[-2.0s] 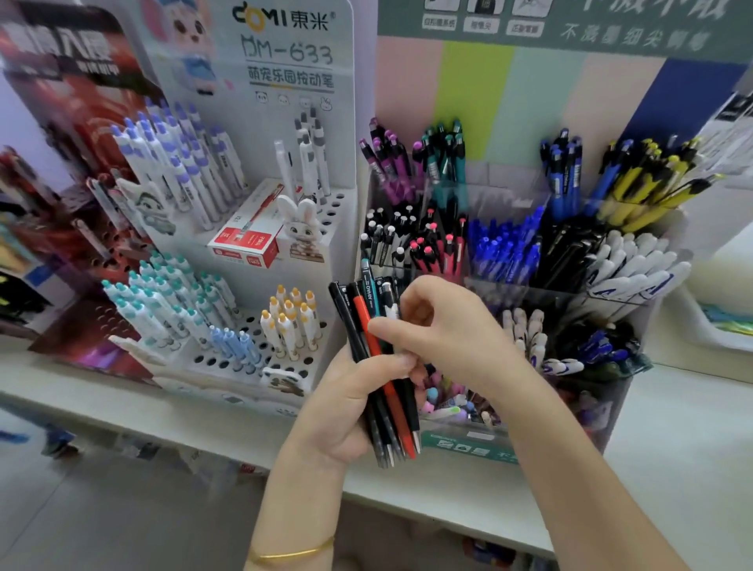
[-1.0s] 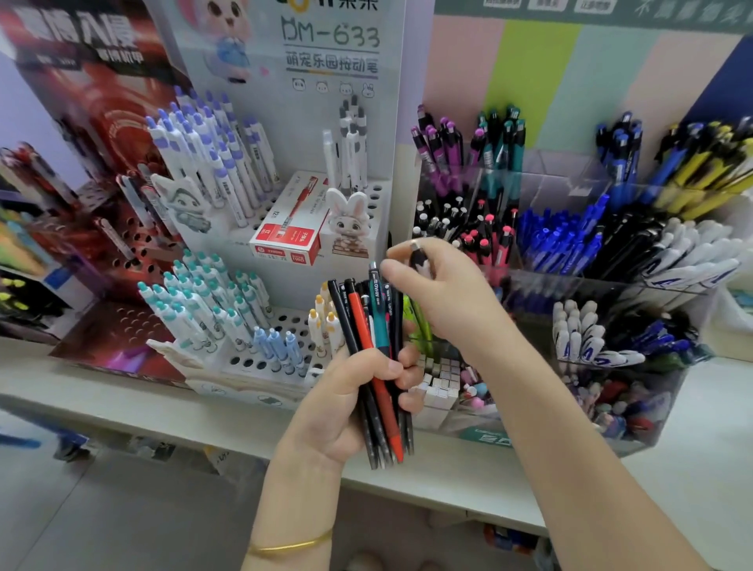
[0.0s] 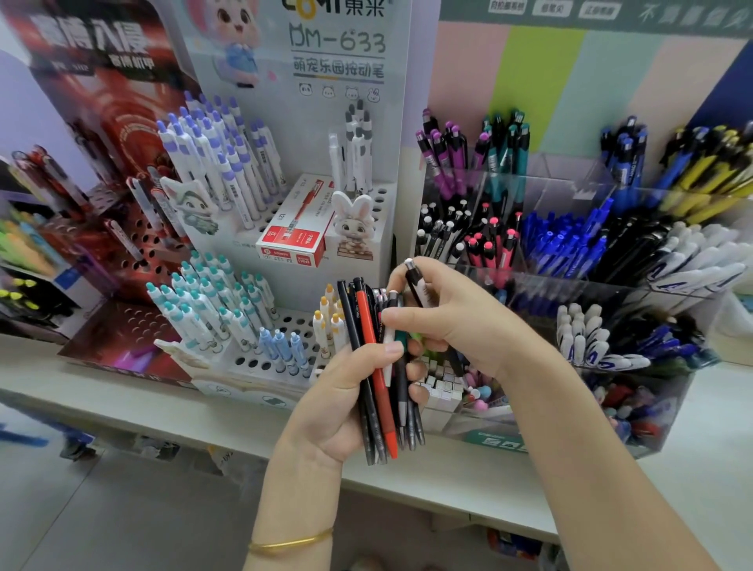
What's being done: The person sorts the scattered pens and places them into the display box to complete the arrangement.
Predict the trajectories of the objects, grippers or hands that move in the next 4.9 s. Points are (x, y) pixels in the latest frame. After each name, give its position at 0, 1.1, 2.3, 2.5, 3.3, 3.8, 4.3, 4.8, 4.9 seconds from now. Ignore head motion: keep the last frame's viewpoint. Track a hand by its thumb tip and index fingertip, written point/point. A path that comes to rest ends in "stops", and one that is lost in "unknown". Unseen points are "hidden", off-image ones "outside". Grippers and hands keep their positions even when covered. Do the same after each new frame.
bunch of black pens: (374, 372) (380, 347) (376, 341) (377, 339) (422, 361) (433, 378) (449, 381) (466, 381) (468, 379)
white and black pen: (425, 300) (548, 229) (461, 230) (446, 244) hidden hidden hidden hidden hidden
white and black pen: (389, 353) (498, 228) (437, 226) stops
red pen: (376, 370) (396, 350) (387, 336) (388, 334) (429, 362) (503, 348) (535, 328) hidden hidden
teal and black pen: (401, 359) (406, 330) (409, 321) (409, 320) (455, 352) (456, 358) (476, 370) (500, 370) (502, 369)
pink and black pen: hidden (392, 317) (397, 317) (398, 316) (444, 334) (444, 356) (463, 363) (487, 367) (490, 366)
left hand: (418, 355)/(424, 336) (422, 329)/(421, 324) (422, 321)/(439, 306) (422, 318)/(439, 308) (472, 348)/(477, 325) (475, 361)/(477, 361) (502, 378)/(501, 359) (515, 371)/(527, 353) (517, 370)/(523, 367)
right hand: (379, 315)/(389, 296) (540, 183)/(533, 184) (451, 202)/(474, 192) (452, 205)/(455, 210) (418, 299)/(414, 265) (534, 302)/(543, 282) (537, 300)/(551, 292) (528, 294)/(529, 283) (499, 312)/(517, 285)

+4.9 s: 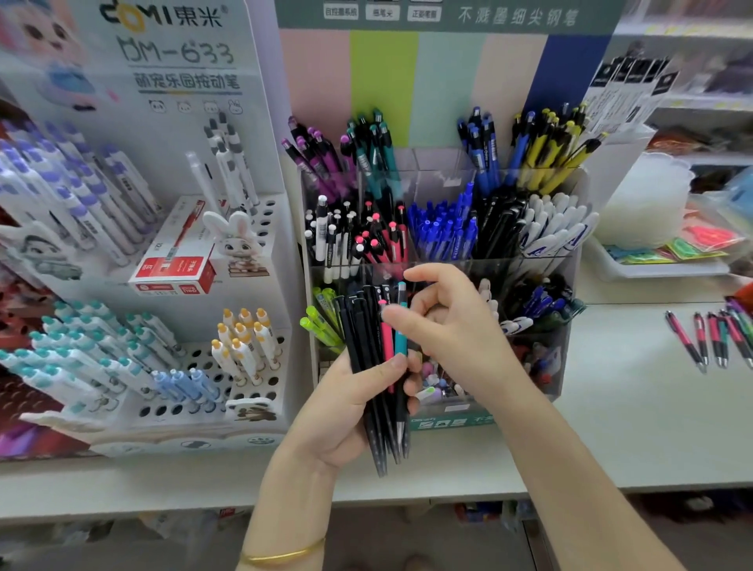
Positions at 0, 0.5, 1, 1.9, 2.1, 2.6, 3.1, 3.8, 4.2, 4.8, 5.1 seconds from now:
bunch of black pens: (371, 377) (372, 374) (392, 373) (385, 363) (382, 358) (375, 349) (370, 349) (333, 321) (339, 319) (344, 310) (347, 302)
teal and black pen: (400, 359) (408, 362) (429, 368) (425, 349) (421, 350) (413, 343) (410, 345) (446, 223) (406, 254) (425, 172) (416, 122)
pink and black pen: (389, 359) (386, 358) (407, 361) (400, 356) (399, 351) (393, 340) (388, 342) (421, 207) (391, 239) (406, 246) (406, 246)
left hand: (412, 357)/(420, 352) (406, 352)/(427, 338) (439, 362)/(444, 337) (426, 344)/(436, 327) (425, 333)/(428, 319) (412, 326)/(418, 308) (410, 324)/(407, 299) (356, 284)/(347, 291) (364, 279)/(358, 283) (370, 269)/(360, 276) (374, 262)/(365, 270)
right hand: (387, 306)/(402, 276) (396, 317)/(399, 286) (420, 320)/(418, 288) (403, 307)/(416, 293) (393, 308)/(399, 289) (379, 301)/(394, 281) (372, 298)/(369, 267) (438, 160)/(467, 151) (377, 212)/(388, 199) (443, 139)/(447, 94) (417, 101)/(433, 64)

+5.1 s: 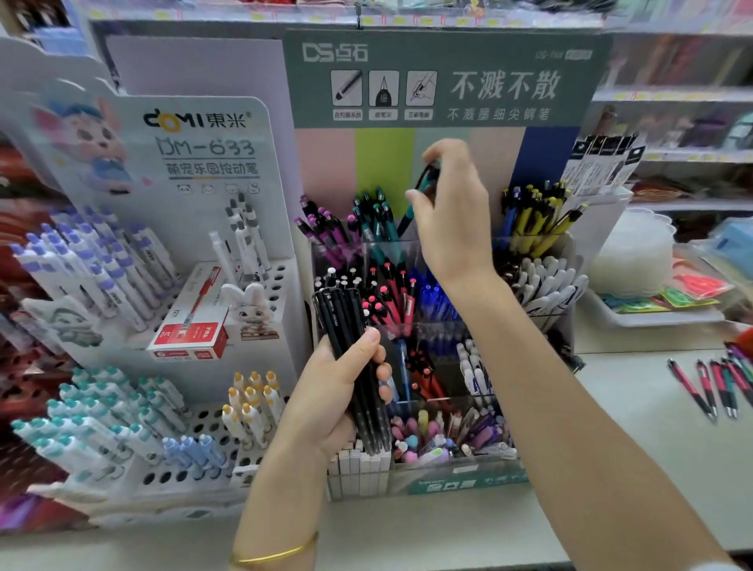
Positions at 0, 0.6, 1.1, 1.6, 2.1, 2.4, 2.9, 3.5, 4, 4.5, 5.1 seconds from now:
bunch of black pens: (355, 367) (357, 364) (427, 396) (483, 405) (538, 376) (547, 342) (552, 263) (523, 268) (513, 266) (499, 275) (497, 296)
teal and black pen: (415, 202) (392, 234) hidden hidden hidden hidden hidden hidden hidden hidden hidden
left hand: (380, 329)/(372, 337) (386, 332)/(385, 328) (463, 399)/(469, 394) (507, 414)/(515, 410) (558, 408)/(542, 383) (545, 391)/(536, 386) (483, 336)/(477, 320) (488, 331)/(484, 317) (480, 297)/(486, 275) (480, 281)/(480, 244) (459, 306)/(480, 266)
right hand: (415, 186)/(429, 156) (401, 211)/(407, 192) (419, 350)/(421, 354) (460, 360)/(476, 358) (530, 326)/(545, 334) (530, 303)/(551, 313) (545, 232)/(562, 242) (500, 246)/(516, 251) (490, 257)/(532, 208) (495, 265)/(513, 212) (514, 298)/(501, 267)

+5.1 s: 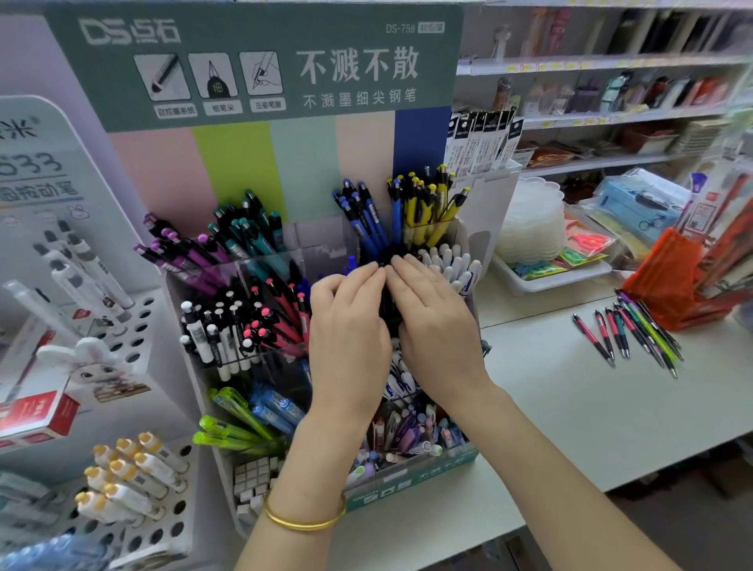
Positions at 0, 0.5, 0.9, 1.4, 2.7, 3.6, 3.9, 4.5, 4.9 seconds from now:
bunch of colorful pens: (629, 333) (629, 333) (629, 333) (638, 325) (616, 336) (626, 344) (627, 344) (625, 343) (613, 303)
left hand: (355, 315)/(371, 268) (449, 334)/(461, 290) (610, 363)/(596, 338) (624, 318)/(584, 309) (639, 351)/(593, 307) (646, 350)/(599, 319) (640, 357)/(605, 321) (618, 349)/(611, 338) (623, 318)/(612, 299)
right hand: (409, 297)/(393, 265) (534, 321)/(514, 267) (683, 373)/(667, 348) (656, 327)/(659, 316) (613, 313)/(618, 307) (653, 360)/(638, 351) (666, 356)/(644, 347) (661, 362)/(646, 351) (631, 353)/(612, 333)

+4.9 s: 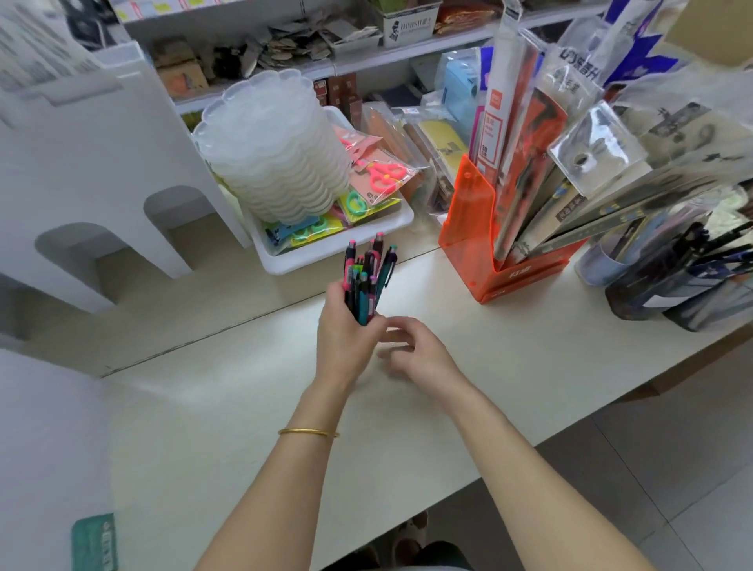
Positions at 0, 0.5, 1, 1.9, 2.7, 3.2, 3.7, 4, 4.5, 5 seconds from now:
bunch of colorful pens: (365, 294) (305, 326) (316, 330) outside outside outside outside outside outside outside
left hand: (378, 314)/(362, 288) (334, 333)/(304, 307) (339, 339)/(325, 321) outside outside outside outside outside outside outside
right hand: (397, 358)/(383, 327) (294, 355)/(300, 306) (300, 357)/(308, 317) outside unknown

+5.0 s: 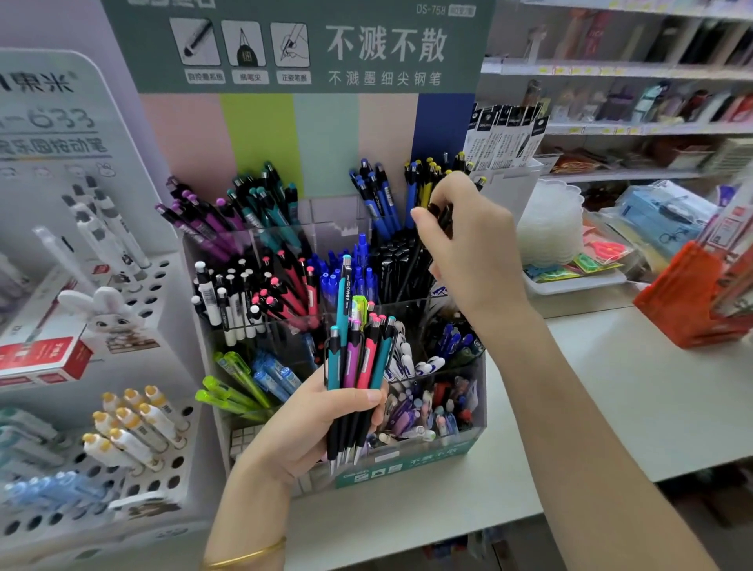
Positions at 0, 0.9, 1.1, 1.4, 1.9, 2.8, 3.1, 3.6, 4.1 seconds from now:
bunch of colorful pens: (354, 377) (356, 368) (356, 367) (353, 361) (351, 359) (273, 394) (262, 400) (258, 349) (264, 369)
pair of black pens: (421, 253) (414, 258) (411, 259) (405, 268) hidden hidden hidden hidden hidden
teal and black pen: (344, 311) (345, 304) (345, 303) (341, 297) (335, 291) (375, 316) (325, 350) (285, 338) (318, 336)
teal and black pen: (376, 377) (378, 368) (379, 364) (378, 358) (375, 356) (297, 381) (289, 375) (272, 344) (311, 328)
teal and black pen: (333, 379) (335, 374) (335, 371) (333, 366) (328, 362) (250, 404) (239, 398) (264, 382) (288, 367)
left hand: (385, 402)/(385, 388) (384, 394)/(386, 384) (388, 392)/(384, 381) (385, 383)/(385, 370) (384, 383)/(388, 379) (312, 398)/(317, 394) (295, 394)/(310, 372) (297, 372)/(280, 354) (319, 387)/(309, 348)
right hand: (416, 204)/(433, 210) (409, 217)/(412, 218) (414, 228)/(412, 217) (412, 247)/(417, 208) (403, 269)/(410, 240) (334, 289)/(349, 304) (275, 334)/(290, 341) (229, 368)/(257, 356) (281, 330)/(285, 335)

